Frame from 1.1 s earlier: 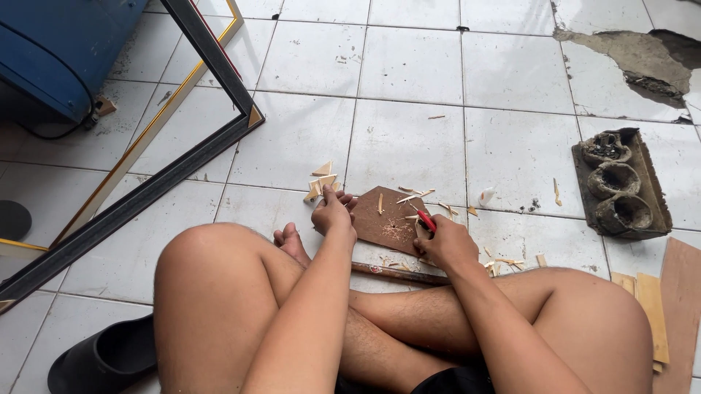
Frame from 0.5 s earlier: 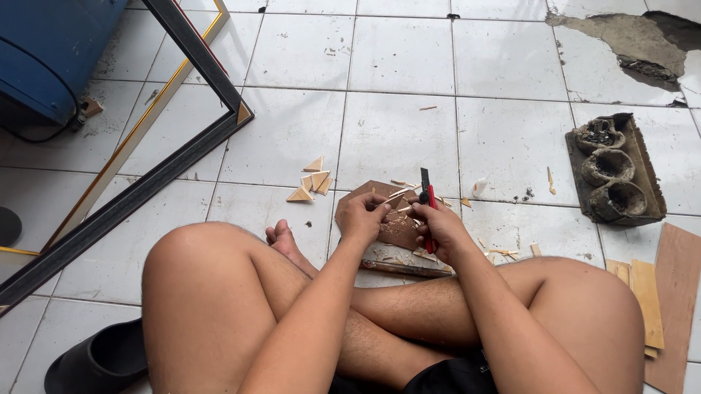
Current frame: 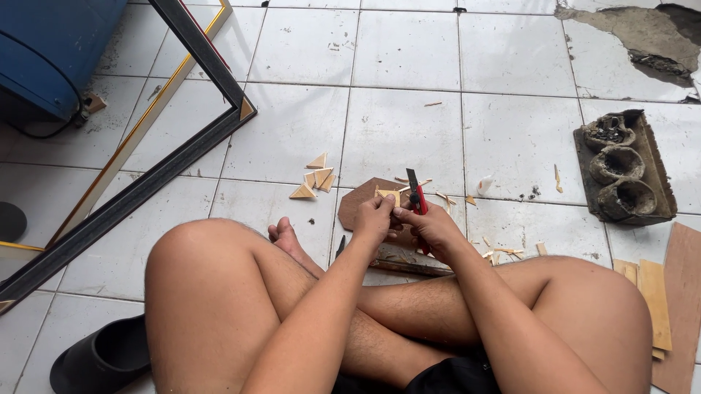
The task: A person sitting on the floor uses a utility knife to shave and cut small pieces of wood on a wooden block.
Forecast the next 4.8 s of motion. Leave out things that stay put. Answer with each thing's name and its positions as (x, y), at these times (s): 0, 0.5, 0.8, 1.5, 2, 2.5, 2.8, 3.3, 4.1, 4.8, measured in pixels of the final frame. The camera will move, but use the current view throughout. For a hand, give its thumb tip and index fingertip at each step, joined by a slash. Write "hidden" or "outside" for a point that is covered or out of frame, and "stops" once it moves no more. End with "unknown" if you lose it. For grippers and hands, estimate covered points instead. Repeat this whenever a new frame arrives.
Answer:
red utility knife: (417, 197) (400, 222) (398, 224) (393, 228) (409, 224) (399, 224) (396, 224) (391, 213) (392, 214) (388, 210)
small triangular wood piece: (389, 197) (375, 205) (375, 205) (376, 211) (378, 208) (378, 205) (378, 206) (377, 201) (381, 205) (376, 199)
left hand: (389, 197)/(392, 207) (368, 203)/(375, 213) stops
right hand: (398, 212)/(405, 213) (393, 221)/(405, 236) (391, 223)/(404, 238) (390, 224)/(400, 239) (399, 220)/(409, 239) (394, 223)/(405, 238) stops

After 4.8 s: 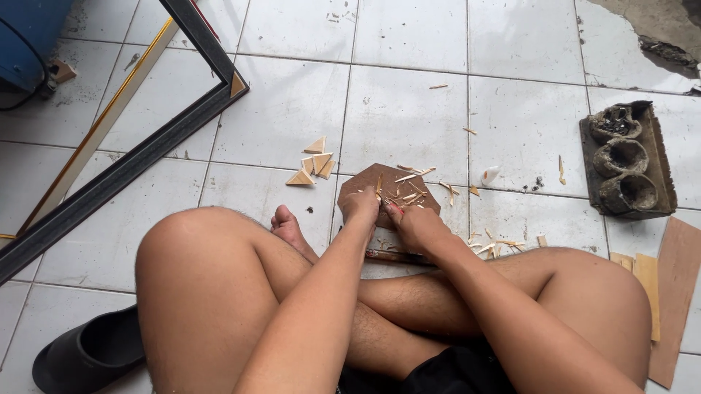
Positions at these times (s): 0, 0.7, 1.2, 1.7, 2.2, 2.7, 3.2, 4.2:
red utility knife: (391, 204) (429, 197) (412, 220) (411, 224) (407, 221) (401, 215) (424, 214) (453, 209)
small triangular wood piece: (378, 190) (402, 194) (385, 202) (388, 200) (387, 199) (387, 204) (386, 204) (333, 171)
left hand: (374, 196)/(378, 207) (407, 201)/(405, 213) (381, 200)/(384, 210) (382, 200)/(388, 209) (383, 200)/(390, 209) (383, 203)/(389, 211) (382, 202)/(384, 213) (341, 178)/(344, 177)
right hand: (392, 211)/(403, 230) (409, 206)/(412, 217) (404, 217)/(411, 228) (404, 223)/(414, 232) (401, 224)/(415, 232) (399, 216)/(410, 226) (423, 192)/(410, 217) (452, 183)/(446, 197)

